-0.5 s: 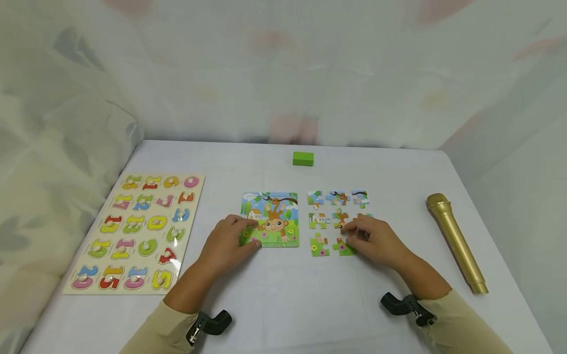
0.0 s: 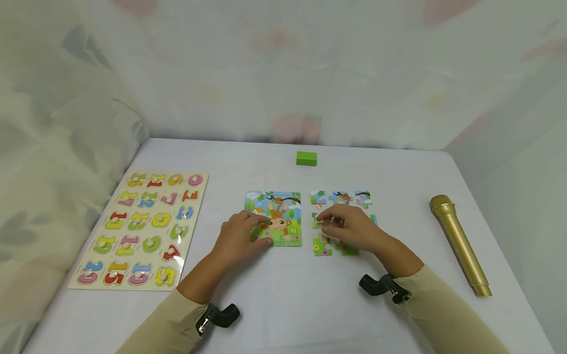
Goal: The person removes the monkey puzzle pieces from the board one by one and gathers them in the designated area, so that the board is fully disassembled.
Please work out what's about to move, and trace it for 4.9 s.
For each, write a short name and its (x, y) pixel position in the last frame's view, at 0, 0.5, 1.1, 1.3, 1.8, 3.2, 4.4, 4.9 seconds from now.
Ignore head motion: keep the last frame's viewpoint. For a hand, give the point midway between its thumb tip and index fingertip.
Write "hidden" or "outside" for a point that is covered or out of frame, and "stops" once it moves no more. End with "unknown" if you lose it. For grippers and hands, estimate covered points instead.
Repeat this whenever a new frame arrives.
green monkey puzzle corner piece: (291, 232) (292, 231) (292, 231) (292, 231) (292, 230) (340, 242) (375, 244) (374, 245)
right hand: (315, 226) (284, 227) (282, 228) (282, 228) (283, 228) (332, 240) (372, 237) (371, 238)

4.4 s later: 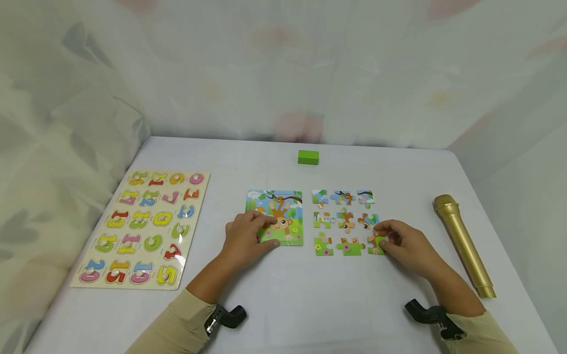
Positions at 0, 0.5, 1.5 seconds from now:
left hand: (271, 233) (269, 232) (245, 211)
right hand: (374, 237) (372, 239) (376, 214)

